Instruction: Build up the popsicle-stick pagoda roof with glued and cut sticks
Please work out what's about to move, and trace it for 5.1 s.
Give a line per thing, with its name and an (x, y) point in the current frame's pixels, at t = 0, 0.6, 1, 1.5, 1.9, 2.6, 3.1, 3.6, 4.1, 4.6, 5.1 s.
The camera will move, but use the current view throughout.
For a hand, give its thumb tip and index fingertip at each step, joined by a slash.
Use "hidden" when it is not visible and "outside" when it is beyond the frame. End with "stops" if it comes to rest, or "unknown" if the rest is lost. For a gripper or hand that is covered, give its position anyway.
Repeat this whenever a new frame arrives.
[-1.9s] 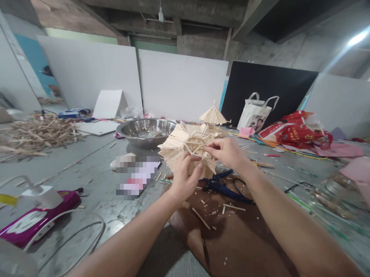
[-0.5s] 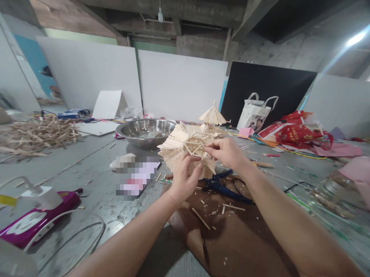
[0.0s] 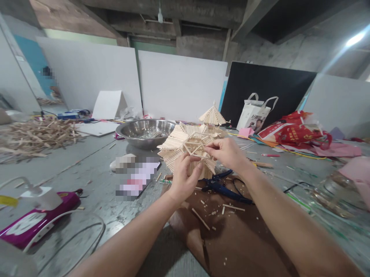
left hand: (200, 165)/(201, 162) (200, 165)/(201, 161) (200, 165)/(201, 162) (200, 165)/(201, 162) (200, 165)/(201, 162) (200, 165)/(201, 162) (200, 165)/(201, 162) (199, 164)/(200, 164) (196, 163)/(197, 164) (180, 166)/(169, 154) (178, 167)/(167, 157)
right hand: (205, 149)/(204, 152) (205, 148)/(205, 151) (208, 141)/(205, 143) (204, 144)/(207, 152) (203, 145)/(205, 151) (201, 147)/(204, 150) (203, 145)/(200, 147) (226, 142)/(222, 139) (215, 149)/(206, 141) (214, 153)/(208, 142) (219, 159)/(212, 147)

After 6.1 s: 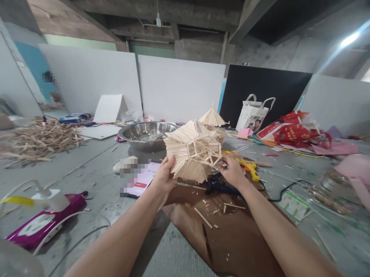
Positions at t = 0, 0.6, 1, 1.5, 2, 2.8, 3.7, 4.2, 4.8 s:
popsicle-stick pagoda model: (194, 152) (193, 154) (193, 154) (195, 148) (187, 146) (194, 150) (199, 152) (199, 151) (196, 150)
left hand: (176, 157)/(177, 154) (176, 156)/(174, 144) (175, 158)/(170, 149) (182, 163)/(173, 147) (170, 160)/(165, 147) unknown
right hand: (217, 164)/(214, 156) (208, 176)/(205, 166) (209, 176)/(206, 165) (209, 175)/(206, 166) (214, 167)/(211, 151) (219, 167)/(219, 164) (213, 171)/(212, 170) (211, 175)/(208, 175) (219, 173)/(218, 172)

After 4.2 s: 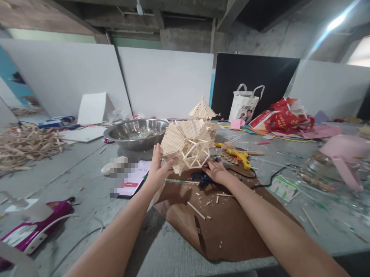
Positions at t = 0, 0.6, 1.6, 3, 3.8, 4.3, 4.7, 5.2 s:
short wooden stick: (196, 210) (196, 210) (202, 215) (207, 183) (207, 156) (204, 160) stops
left hand: (173, 160)/(160, 144) (164, 156)/(163, 155) (203, 197)/(202, 201) (204, 188)/(203, 192) (202, 185)/(204, 187) (201, 186)/(204, 189) stops
right hand: (204, 169)/(202, 169) (212, 166)/(211, 165) (218, 197)/(217, 198) (208, 182)/(204, 182) (201, 158)/(197, 157) (198, 160)/(196, 160) (197, 159)/(198, 162) (197, 159)/(199, 165)

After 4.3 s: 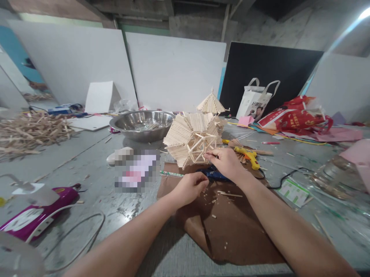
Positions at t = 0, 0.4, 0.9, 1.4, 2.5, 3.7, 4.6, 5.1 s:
short wooden stick: (210, 155) (211, 155) (211, 155) (210, 155) (208, 154) (209, 170) (207, 171) (211, 173)
blue-handled cutters: (215, 174) (215, 174) (215, 174) (215, 174) (215, 174) (215, 174) (218, 173) (224, 172)
left hand: (207, 182)/(209, 186) (208, 183)/(209, 187) (208, 183)/(208, 188) (208, 183)/(208, 188) (208, 185)/(208, 190) (212, 175)/(214, 170) (208, 175)/(207, 178) (212, 178)/(212, 181)
right hand: (205, 155)/(203, 155) (204, 154)/(204, 158) (204, 154)/(205, 161) (204, 154)/(205, 159) (204, 154)/(203, 157) (209, 175)/(204, 180) (224, 183)/(221, 163) (237, 176)/(231, 174)

